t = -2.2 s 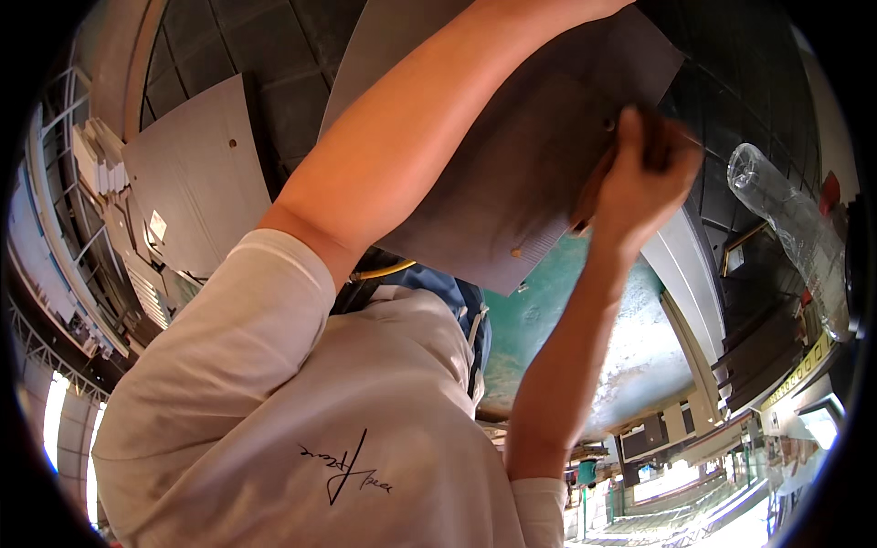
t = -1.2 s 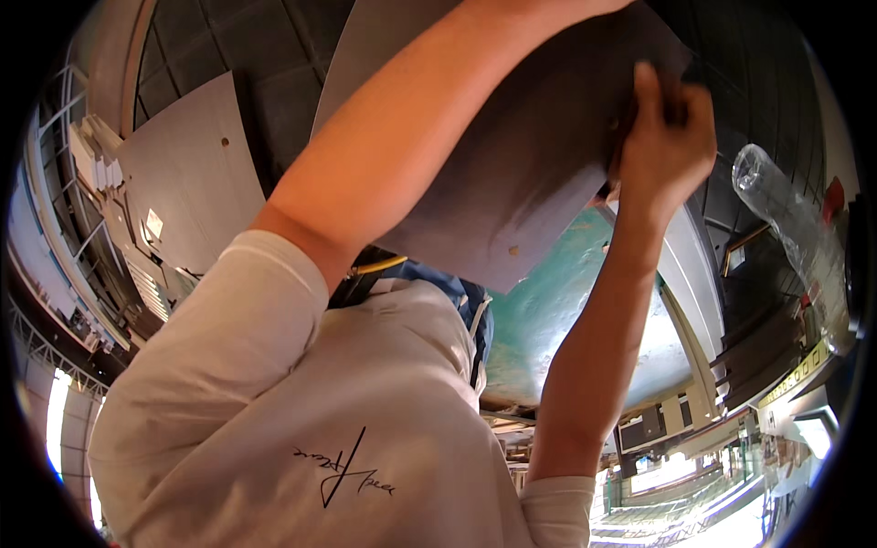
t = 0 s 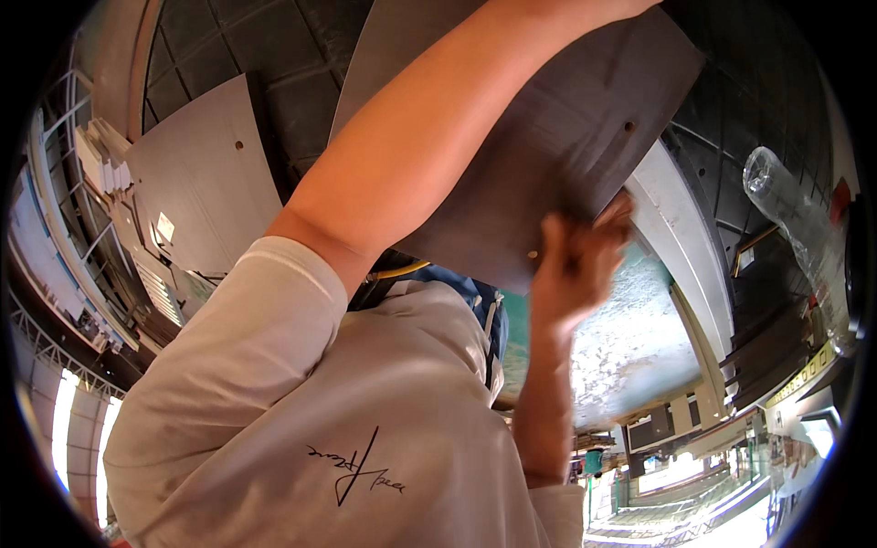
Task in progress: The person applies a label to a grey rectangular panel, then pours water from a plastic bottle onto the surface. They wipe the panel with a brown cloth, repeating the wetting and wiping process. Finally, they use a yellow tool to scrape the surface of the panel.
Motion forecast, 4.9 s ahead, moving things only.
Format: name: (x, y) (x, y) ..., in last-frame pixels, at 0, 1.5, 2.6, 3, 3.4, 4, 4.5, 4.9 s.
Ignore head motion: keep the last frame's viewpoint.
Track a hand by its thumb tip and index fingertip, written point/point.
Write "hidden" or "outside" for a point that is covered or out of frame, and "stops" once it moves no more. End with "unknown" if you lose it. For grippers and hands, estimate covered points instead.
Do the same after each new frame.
grey rectangular panel: (521, 130) (511, 162) (511, 162) (511, 162) (511, 162) (511, 162) (481, 157) (492, 94)
brown cloth: (582, 240) (657, 453) hidden hidden hidden hidden hidden hidden
yellow air blow gun: hidden hidden outside outside outside (221, 493) outside outside
left hand: outside (643, 473)/(672, 453) unknown
right hand: (564, 194)/(580, 213) (639, 450)/(676, 438) unknown

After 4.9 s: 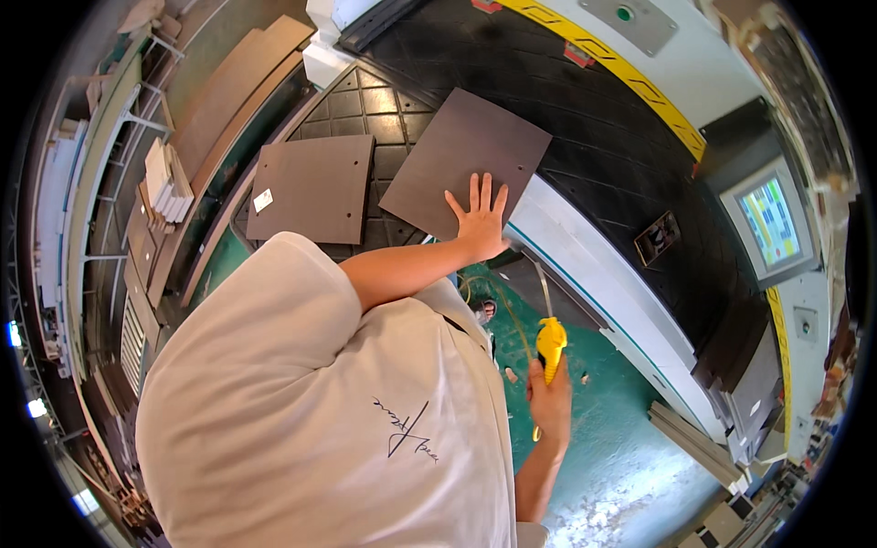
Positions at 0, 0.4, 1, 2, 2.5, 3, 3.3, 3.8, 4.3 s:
grey rectangular panel: (466, 164) (450, 118) (422, 95) (477, 98) (511, 60) (511, 59) stops
yellow air blow gun: (551, 345) (544, 411) (604, 293) outside (570, 60) (622, 105) (622, 82) (608, 264) (580, 418)
left hand: (506, 239)/(503, 188) (434, 162)/(449, 110) (420, 114)/(429, 68) (430, 153)/(444, 105) (524, 96)/(502, 61) (525, 87)/(499, 52) (525, 86)/(498, 48) (521, 84)/(493, 46) (513, 128)/(507, 105)
right hand: (534, 356)/(539, 350) (519, 370)/(513, 357) (552, 309)/(549, 282) (540, 120)/(545, 115) (567, 168)/(568, 147) (574, 134)/(590, 112) (571, 112)/(592, 88) (566, 314)/(567, 305) (535, 433)/(540, 422)

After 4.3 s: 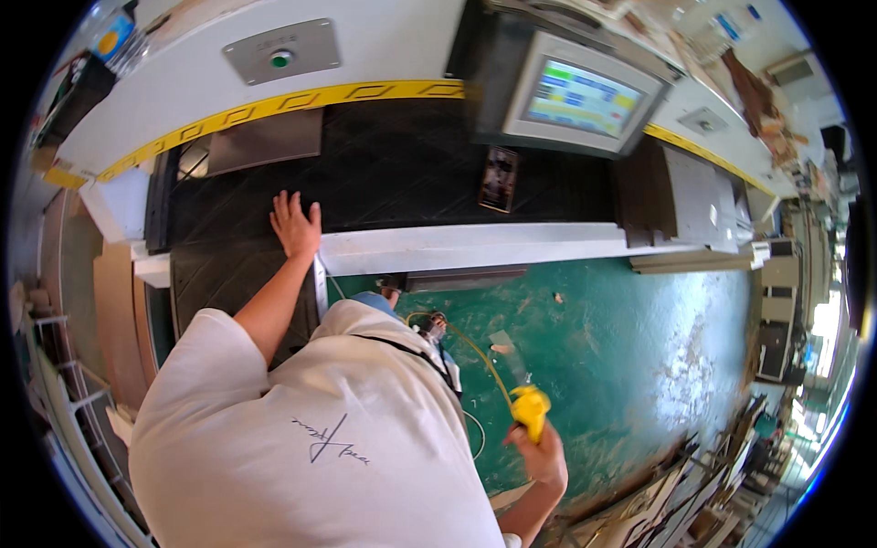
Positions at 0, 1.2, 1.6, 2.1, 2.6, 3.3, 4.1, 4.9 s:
yellow air blow gun: (530, 411) (472, 387) (518, 408) (485, 449) (486, 423) (479, 385) (547, 391) (501, 398)
left hand: (315, 204)/(296, 191) (318, 240)/(305, 224) (464, 190)/(456, 181) (491, 173)/(478, 176) (490, 178)/(480, 177) (489, 183)/(483, 179) (489, 174)/(485, 177) (479, 171)/(478, 173)
right hand: (518, 430)/(518, 415) (471, 404)/(474, 392) (496, 425)/(496, 409) (477, 462)/(483, 460) (481, 440)/(483, 439) (475, 397)/(477, 402) (526, 395)/(525, 395) (496, 411)/(497, 411)

